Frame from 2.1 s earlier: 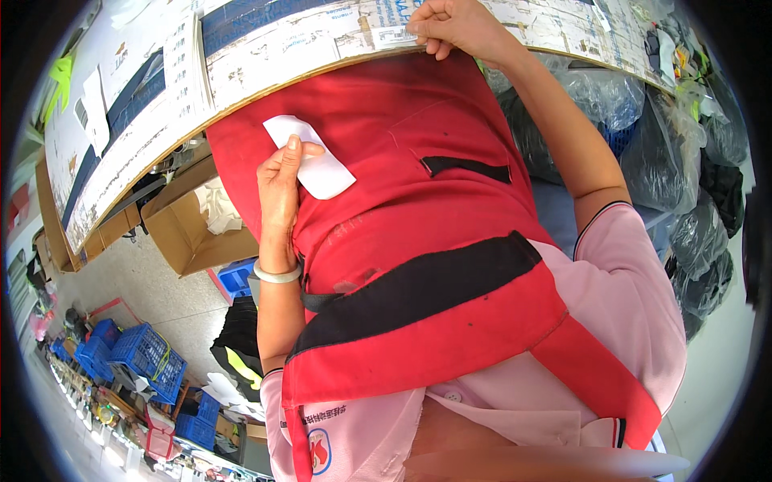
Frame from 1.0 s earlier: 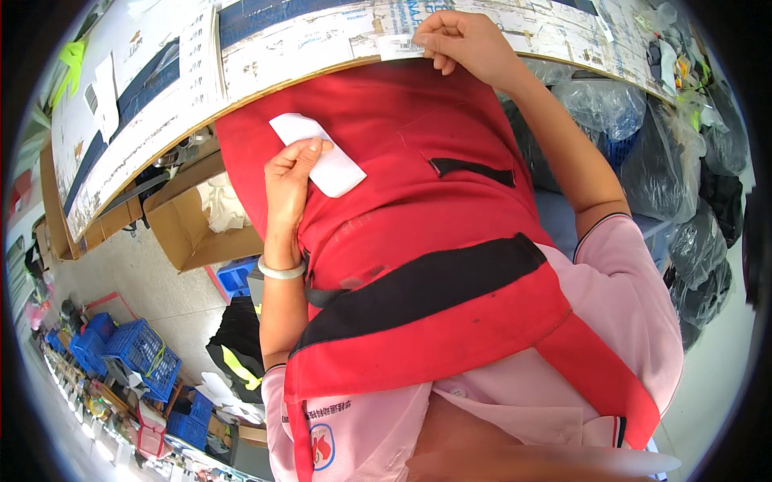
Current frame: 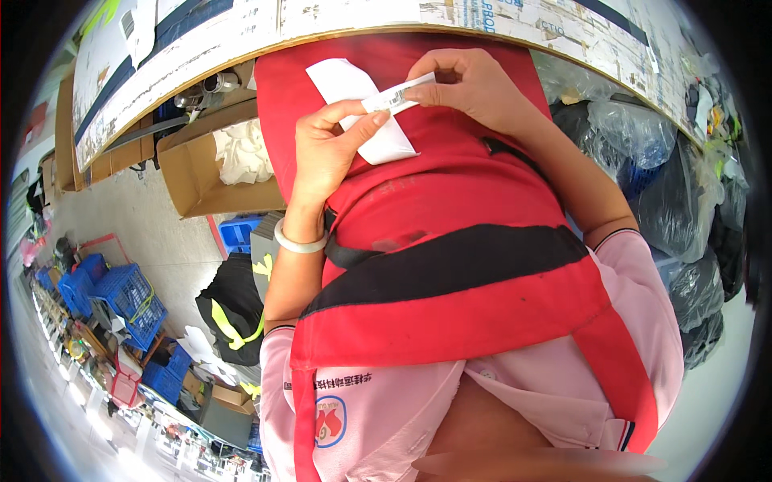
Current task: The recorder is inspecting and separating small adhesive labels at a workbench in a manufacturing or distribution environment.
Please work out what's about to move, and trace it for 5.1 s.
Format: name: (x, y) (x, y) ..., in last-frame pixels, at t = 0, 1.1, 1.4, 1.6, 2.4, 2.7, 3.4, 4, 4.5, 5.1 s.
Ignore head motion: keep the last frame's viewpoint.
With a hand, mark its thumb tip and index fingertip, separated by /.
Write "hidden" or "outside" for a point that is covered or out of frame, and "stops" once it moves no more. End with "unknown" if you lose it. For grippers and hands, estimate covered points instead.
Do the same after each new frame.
blank white backing strip: (361, 111) (261, 140) (223, 200) hidden hidden hidden hidden hidden hidden hidden
small white barcode label: (399, 95) outside hidden hidden hidden hidden hidden hidden hidden hidden
strip of barcode labels: hidden hidden hidden hidden (276, 16) (271, 19) (260, 80) (318, 110) (324, 112) (344, 106)
small white barcode label: hidden hidden hidden hidden hidden hidden hidden hidden (322, 78) (343, 63)
left hand: (380, 117)/(380, 108) (250, 134)/(250, 122) (235, 169)/(230, 170) (229, 154)/(226, 152) (255, 13)/(252, 15) (251, 13)/(245, 13) (219, 67)/(249, 68) (318, 73)/(328, 70) (327, 79)/(333, 70) (348, 74)/(351, 66)
right hand: (417, 100)/(412, 93) outside outside (407, 22)/(399, 10) (323, 47)/(315, 32) (282, 19)/outside (289, 84)/(263, 84) (340, 58)/(336, 64) (348, 74)/(340, 82) (366, 52)/(364, 60)

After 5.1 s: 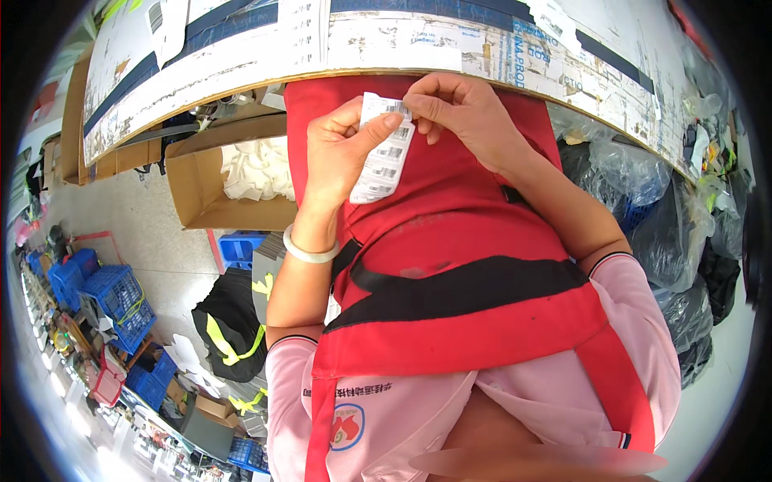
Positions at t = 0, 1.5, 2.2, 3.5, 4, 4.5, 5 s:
small white barcode label: (388, 106) (423, 56) (521, 16) hidden hidden hidden hidden
small white paper slip: (435, 58) (435, 58) (435, 58) (486, 60) (485, 62) (500, 54) (503, 69)
left hand: (393, 119)/(395, 110) (373, 116)/(381, 118) (362, 119)/(372, 118) (375, 108)/(385, 113) stops
right hand: (413, 100)/(408, 106) (441, 47)/(443, 57) (536, 23)/(534, 25) (504, 68)/(498, 61) (501, 66)/(497, 57) (509, 74)/(504, 62) (518, 71)/(503, 62)

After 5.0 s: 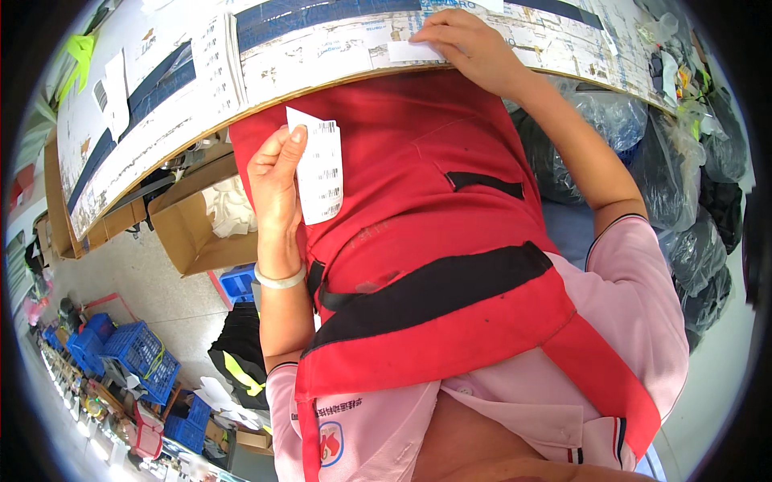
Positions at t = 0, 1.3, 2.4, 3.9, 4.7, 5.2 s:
strip of barcode labels: (317, 166) (310, 180) (313, 180) (301, 180) (317, 173) (323, 175)
small white paper slip: (414, 51) hidden hidden hidden (338, 66) hidden
small white barcode label: hidden (414, 50) (413, 50) outside hidden hidden
small white barcode label: hidden hidden hidden hidden (300, 154) (330, 81)
left hand: (298, 131)/(309, 130) (278, 129)/(294, 138) (280, 128)/(297, 137) (253, 143)/(271, 137) (317, 159)/(314, 140) (287, 133)/(317, 140)
right hand: (440, 46)/(422, 42) (442, 42)/(436, 43) (434, 39)/(436, 47) outside (321, 145)/(324, 151) (345, 69)/(345, 71)

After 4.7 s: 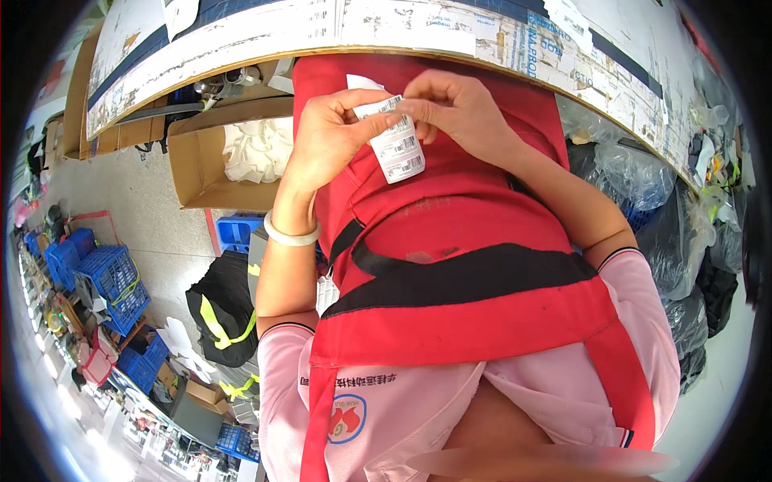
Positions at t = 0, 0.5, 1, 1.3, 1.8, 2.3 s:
small white barcode label: (379, 108) (430, 52) (437, 38) (435, 38) (433, 39) (440, 38)
left hand: (395, 118)/(395, 100) (365, 85)/(389, 104) (376, 93)/(388, 101) stops
right hand: (406, 106)/(404, 114) (450, 47)/(445, 49) (458, 32)/(459, 41) stops

